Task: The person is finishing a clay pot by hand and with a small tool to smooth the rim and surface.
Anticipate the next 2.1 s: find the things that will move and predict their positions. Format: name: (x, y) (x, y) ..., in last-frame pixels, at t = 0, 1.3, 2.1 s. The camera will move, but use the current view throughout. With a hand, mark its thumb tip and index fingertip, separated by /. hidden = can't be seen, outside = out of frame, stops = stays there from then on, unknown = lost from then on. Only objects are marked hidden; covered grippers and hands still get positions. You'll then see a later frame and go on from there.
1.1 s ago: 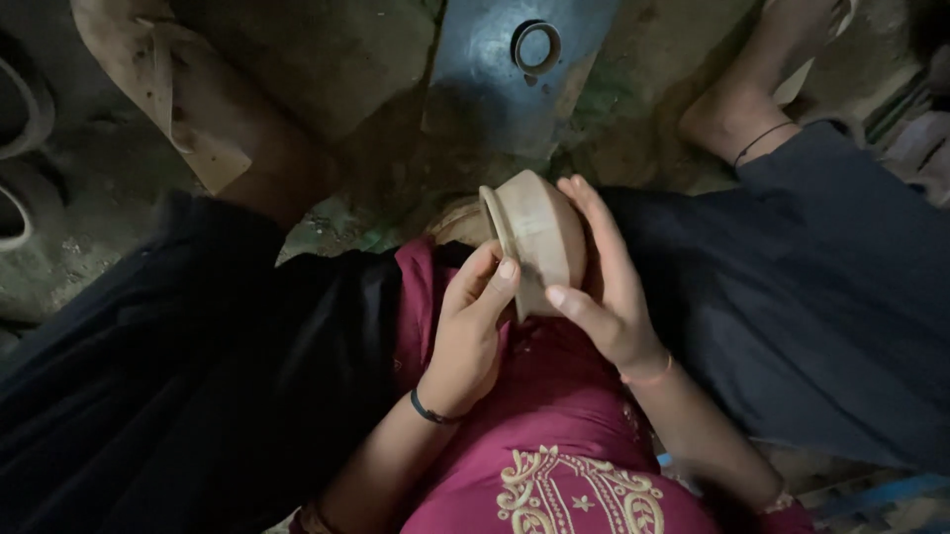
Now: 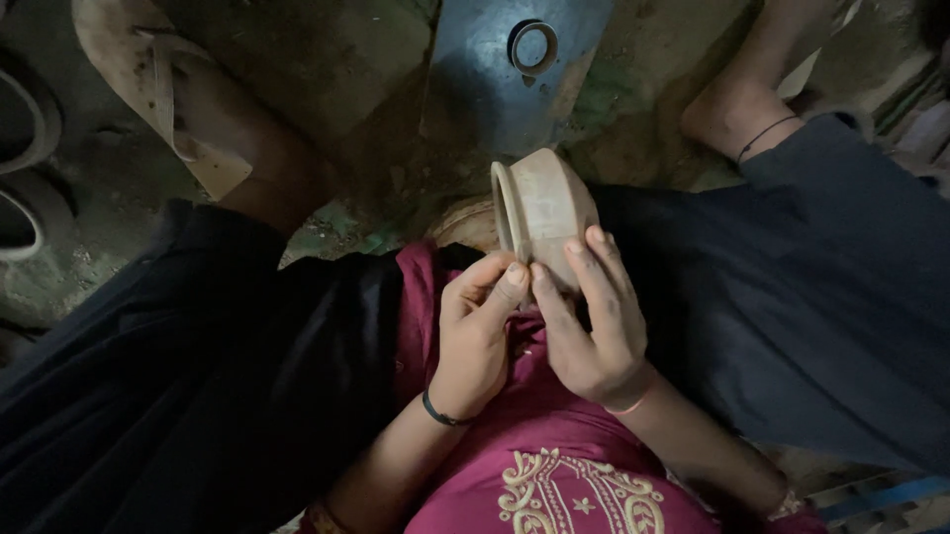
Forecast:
small clay pot: (543, 223) (529, 234) (525, 240)
left hand: (519, 270)/(540, 268) (510, 250)/(530, 255) (521, 260)/(539, 271)
right hand: (547, 291)/(540, 263) (549, 328)/(537, 291) (560, 301)/(539, 270)

